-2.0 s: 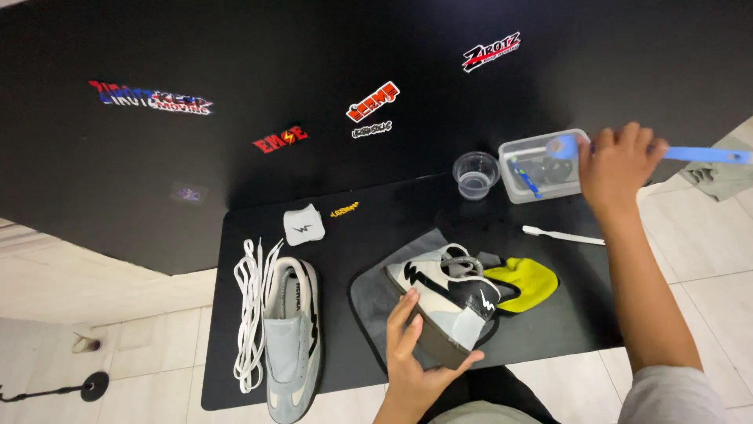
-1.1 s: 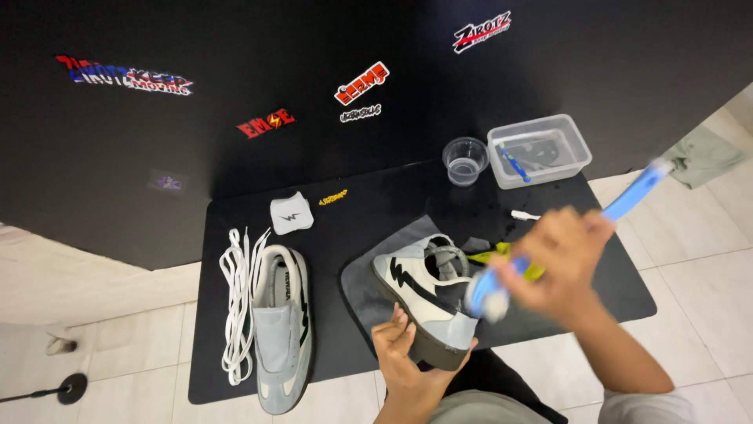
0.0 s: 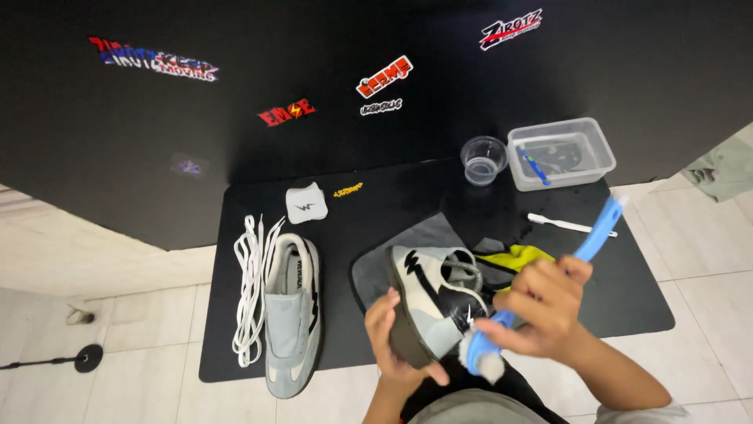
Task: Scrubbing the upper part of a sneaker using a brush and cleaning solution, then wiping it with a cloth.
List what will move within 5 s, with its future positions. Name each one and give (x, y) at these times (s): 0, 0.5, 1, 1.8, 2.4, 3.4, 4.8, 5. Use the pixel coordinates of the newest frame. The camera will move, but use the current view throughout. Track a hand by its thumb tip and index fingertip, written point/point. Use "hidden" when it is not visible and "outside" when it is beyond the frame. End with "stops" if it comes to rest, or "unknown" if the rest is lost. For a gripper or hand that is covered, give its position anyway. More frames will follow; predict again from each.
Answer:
grey and white sneaker with black stripe: (431, 302) (441, 321) (427, 332) (420, 342) (423, 292) (429, 306) stops
long-handled blue brush: (553, 289) (498, 254) (469, 309) (456, 257) (635, 143) (488, 237) (492, 240) (471, 297)
left hand: (446, 384)/(388, 311) (417, 382)/(428, 329) (410, 405)/(423, 368) (378, 410)/(397, 371) (366, 326)/(386, 289) (389, 351)/(412, 328) (391, 354)/(413, 330) (395, 357)/(415, 334)
right hand: (476, 324)/(503, 311) (440, 287)/(468, 287) (437, 349)/(454, 344) (421, 273)/(437, 277) (584, 137)/(595, 136) (449, 254)/(462, 257) (454, 252)/(468, 256) (431, 338)/(445, 327)

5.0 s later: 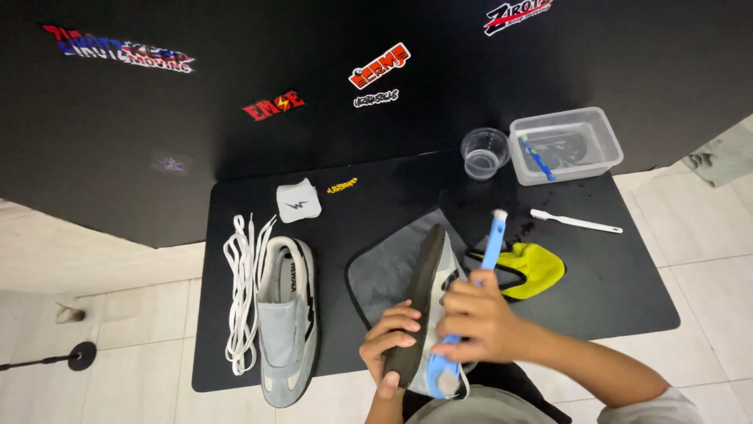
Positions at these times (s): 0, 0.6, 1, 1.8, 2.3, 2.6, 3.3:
long-handled blue brush: (473, 304) (482, 240) (487, 232) (496, 230) (479, 287) (494, 259) (494, 249)
left hand: (394, 372)/(414, 344) (395, 369)/(415, 341) (394, 368)/(415, 340) (386, 366)/(408, 338) (387, 367)/(409, 340) (383, 366)/(407, 336) (380, 365)/(403, 333)
right hand: (431, 349)/(445, 336) (441, 262)/(454, 267) (448, 246)/(463, 252) (459, 240)/(470, 247) (448, 312)/(454, 314) (457, 286)/(464, 287) (462, 273)/(467, 267)

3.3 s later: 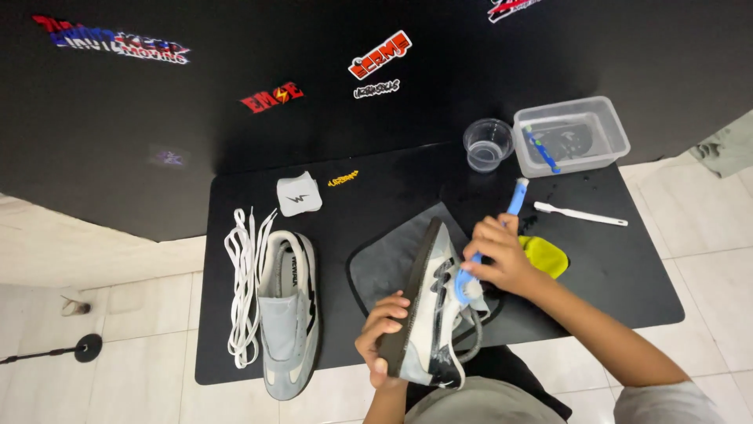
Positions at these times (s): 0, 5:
grey and white sneaker with black stripe: (431, 306) (452, 302)
long-handled blue brush: (494, 241) (610, 396)
left hand: (380, 359)/(402, 327) (404, 352)/(424, 322)
right hand: (462, 265)/(467, 260) (697, 352)/(637, 377)

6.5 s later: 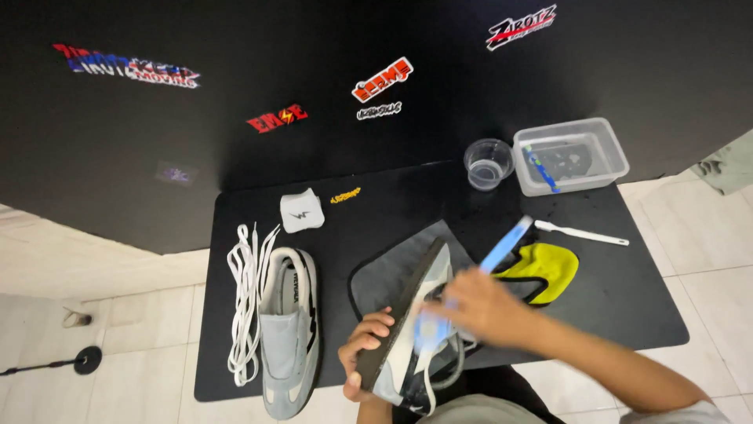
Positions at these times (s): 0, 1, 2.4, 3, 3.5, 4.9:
grey and white sneaker with black stripe: (412, 327) (426, 324) (405, 253) (410, 262) (404, 267) (409, 292)
long-handled blue brush: (473, 283) (484, 307) (649, 150) (637, 160) (646, 179) (618, 163)
yellow and grey cloth: (541, 271) (541, 271) (541, 271) (541, 271) (541, 271) (557, 271)
left hand: (354, 370)/(379, 342) (379, 374)/(404, 344) (327, 253)/(343, 220) (408, 294)/(380, 263) (370, 293)/(356, 280) (365, 284)/(382, 273)
right hand: (452, 293)/(423, 292) (464, 329)/(435, 323) (582, 156)/(581, 154) (592, 153)/(590, 135) (583, 162)/(593, 150) (519, 279)/(517, 265)

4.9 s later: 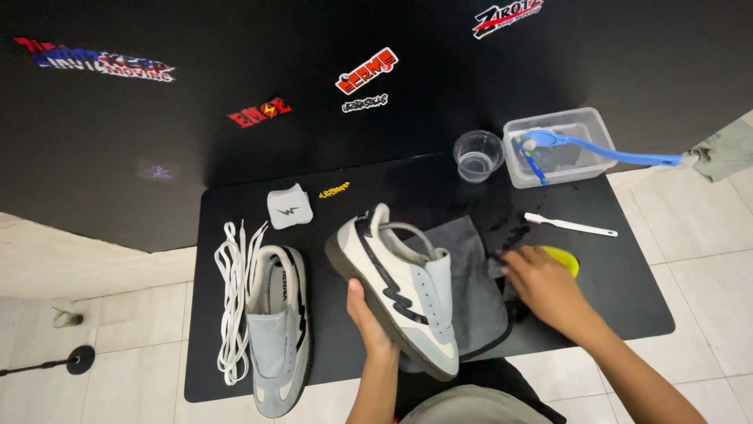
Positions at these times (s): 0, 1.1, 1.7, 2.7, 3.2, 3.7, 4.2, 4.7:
grey and white sneaker with black stripe: (398, 289) (419, 277) (413, 283) (439, 319) (435, 322) (420, 296) (430, 276) (428, 276)
yellow and grey cloth: (544, 265) (471, 295) (468, 336) (447, 260) (462, 254) (498, 294) (496, 279) (496, 279)
left hand: (352, 282)/(370, 270) (401, 281)/(376, 256) (385, 282)/(372, 256) (414, 327)/(393, 271) (384, 306)/(409, 270) (366, 267)/(411, 251) (393, 224)/(439, 221) (406, 221)/(448, 220)
right hand: (508, 272)/(506, 259) (452, 313)/(445, 306) (466, 357)/(472, 359) (431, 251)/(442, 256) (445, 269)/(430, 265) (509, 272)/(500, 269) (593, 159)/(584, 147) (604, 152)/(590, 135)

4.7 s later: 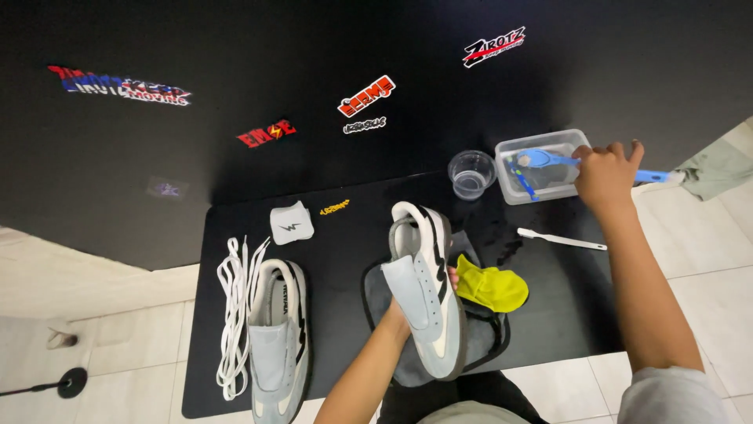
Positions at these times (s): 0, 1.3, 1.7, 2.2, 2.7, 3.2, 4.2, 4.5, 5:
grey and white sneaker with black stripe: (426, 290) (445, 293) (449, 292) (453, 292) (434, 289) (422, 295) stops
long-handled blue brush: (598, 167) (621, 175) (622, 178) (605, 184) (599, 195) (613, 192) (489, 281) (483, 290) (475, 306)
left hand: (404, 235)/(444, 235) (401, 264)/(441, 248) (407, 284)/(436, 242) (442, 301)/(429, 235) (436, 279)/(394, 244) (427, 279)/(404, 245) (434, 277)/(422, 254) (439, 282)/(431, 247) (436, 274)/(429, 265)
right hand: (592, 171)/(578, 155) (618, 187)/(618, 145) (616, 182)/(620, 153) (603, 182)/(607, 165) (594, 188)/(594, 180) (608, 191)/(612, 177) (448, 294)/(477, 294) (442, 303)/(468, 299) (438, 329)/(464, 316)

